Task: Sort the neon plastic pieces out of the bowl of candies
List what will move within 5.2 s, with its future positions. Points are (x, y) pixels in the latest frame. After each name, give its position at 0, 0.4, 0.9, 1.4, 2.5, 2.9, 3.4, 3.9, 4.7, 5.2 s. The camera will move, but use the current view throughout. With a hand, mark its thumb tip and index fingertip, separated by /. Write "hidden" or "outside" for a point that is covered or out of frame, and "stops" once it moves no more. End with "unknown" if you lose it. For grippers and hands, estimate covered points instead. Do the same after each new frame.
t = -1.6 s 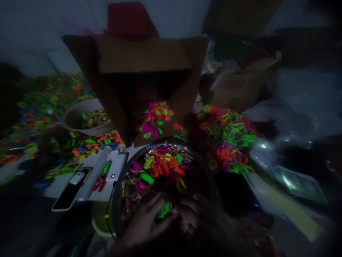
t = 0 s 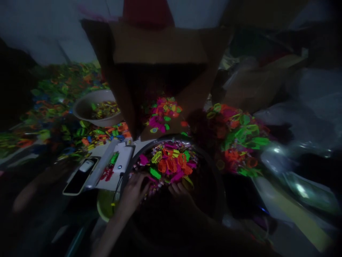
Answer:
magenta plastic piece: hidden hidden hidden (147, 186) (160, 194) (169, 199) (170, 201) (177, 201) hidden hidden
green plastic piece: (156, 173) (156, 173) (156, 173) (156, 173) (156, 173) (156, 173) (156, 173) (156, 173) (156, 173) (167, 181)
handful of wrapped candies: hidden hidden hidden (175, 195) (188, 199) (192, 201) (192, 210) (191, 211) (192, 194) (192, 185)
left hand: (148, 183)/(150, 177) (148, 183)/(151, 177) (149, 183)/(151, 178) (145, 188)/(144, 182) (167, 189)/(161, 195) (175, 199)/(174, 188) (174, 201)/(180, 191) (175, 205)/(180, 198) (149, 175)/(144, 173) (167, 183)/(166, 180)
right hand: (169, 192)/(168, 193) (163, 202)/(164, 198) (165, 214)/(164, 205) (168, 204)/(167, 193) (183, 206)/(177, 194) (186, 205)/(178, 192) (194, 206)/(181, 193) (189, 211)/(180, 201) (253, 151)/(251, 148) (198, 188)/(193, 181)

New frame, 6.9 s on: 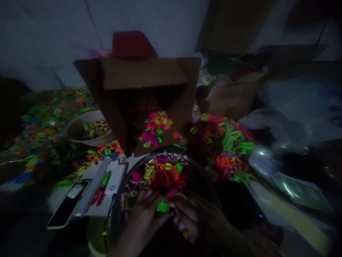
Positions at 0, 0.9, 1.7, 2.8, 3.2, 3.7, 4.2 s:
green plastic piece: (163, 207) (166, 215) hidden hidden hidden hidden hidden
magenta plastic piece: (136, 176) (136, 176) hidden (166, 198) (168, 204) (169, 207) (166, 209)
handful of wrapped candies: (182, 226) (189, 229) hidden (190, 213) (191, 226) (191, 229) (188, 229)
left hand: (167, 213)/(168, 206) (175, 218)/(173, 217) (136, 175)/(131, 177) (172, 202)/(168, 191) (175, 211)/(170, 202) (173, 210)/(174, 206) (171, 211)/(172, 208)
right hand: (180, 225)/(174, 214) (193, 231)/(183, 223) unknown

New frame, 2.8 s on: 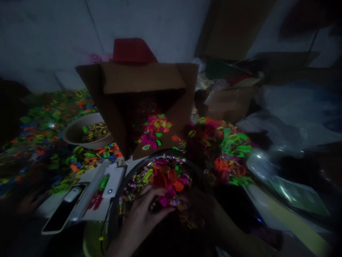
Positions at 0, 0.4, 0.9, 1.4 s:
magenta plastic piece: (164, 201) (165, 208) (167, 211) (163, 213)
handful of wrapped candies: (188, 216) (188, 230) (188, 233) (186, 233)
left hand: (170, 206)/(166, 194) (173, 215)/(168, 205) (171, 214)/(172, 209) (169, 214)/(170, 212)
right hand: (193, 212)/(174, 201) (188, 227)/(177, 212) (192, 230)/(179, 214) (189, 230)/(176, 213)

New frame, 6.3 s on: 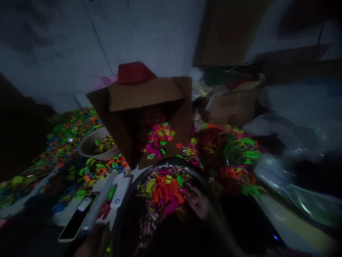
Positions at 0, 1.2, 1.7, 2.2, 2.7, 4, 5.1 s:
orange plastic piece: hidden (165, 206) (165, 207) (162, 204) (161, 212) hidden hidden
handful of wrapped candies: (191, 196) (183, 211) (181, 216) (176, 206) (177, 211) hidden (187, 199)
left hand: (81, 223)/(72, 246) (167, 207)/(165, 209) (159, 209)/(164, 207) (163, 201)/(164, 201) (166, 209)/(161, 207) (171, 243)/(177, 236) (164, 197)/(163, 194)
right hand: (188, 195)/(188, 191) (181, 211)/(174, 204) (181, 216)/(173, 214) (182, 206)/(172, 203) (179, 214)/(171, 213) (190, 225)/(191, 223) (185, 204)/(187, 207)

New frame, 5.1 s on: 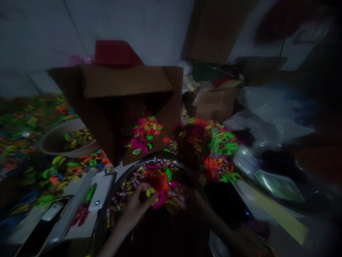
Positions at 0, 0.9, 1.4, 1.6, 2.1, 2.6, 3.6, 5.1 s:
yellow plastic piece: (151, 193) (157, 211) (161, 213) (161, 216) hidden hidden hidden hidden
orange plastic piece: hidden hidden hidden hidden hidden (144, 192) (148, 213) hidden
handful of wrapped candies: (177, 193) (177, 215) (176, 216) (176, 216) hidden hidden (167, 206) hidden
left hand: (154, 193)/(152, 190) (162, 217)/(164, 203) (162, 218)/(167, 209) (162, 217)/(166, 210) (145, 198)/(146, 188) (144, 196)/(146, 196) (160, 211)/(155, 203) (166, 226)/(171, 231)
right hand: (175, 198)/(177, 200) (178, 220)/(167, 215) (176, 215)/(173, 214) (175, 211)/(172, 215) (201, 198)/(205, 200) (189, 184)/(189, 182) (165, 212)/(166, 217) unknown

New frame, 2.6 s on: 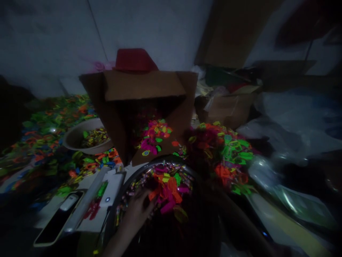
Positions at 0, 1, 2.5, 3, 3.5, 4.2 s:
orange plastic piece: (153, 194) (158, 216) hidden hidden hidden hidden
orange plastic piece: hidden hidden hidden hidden (177, 179) (184, 198)
left hand: (153, 198)/(155, 198) (170, 216)/(165, 207) (176, 232)/(180, 238) (181, 225)/(185, 213) (178, 181)/(177, 174) (186, 203)/(188, 200)
right hand: (200, 191)/(199, 189) (175, 218)/(176, 223) unknown

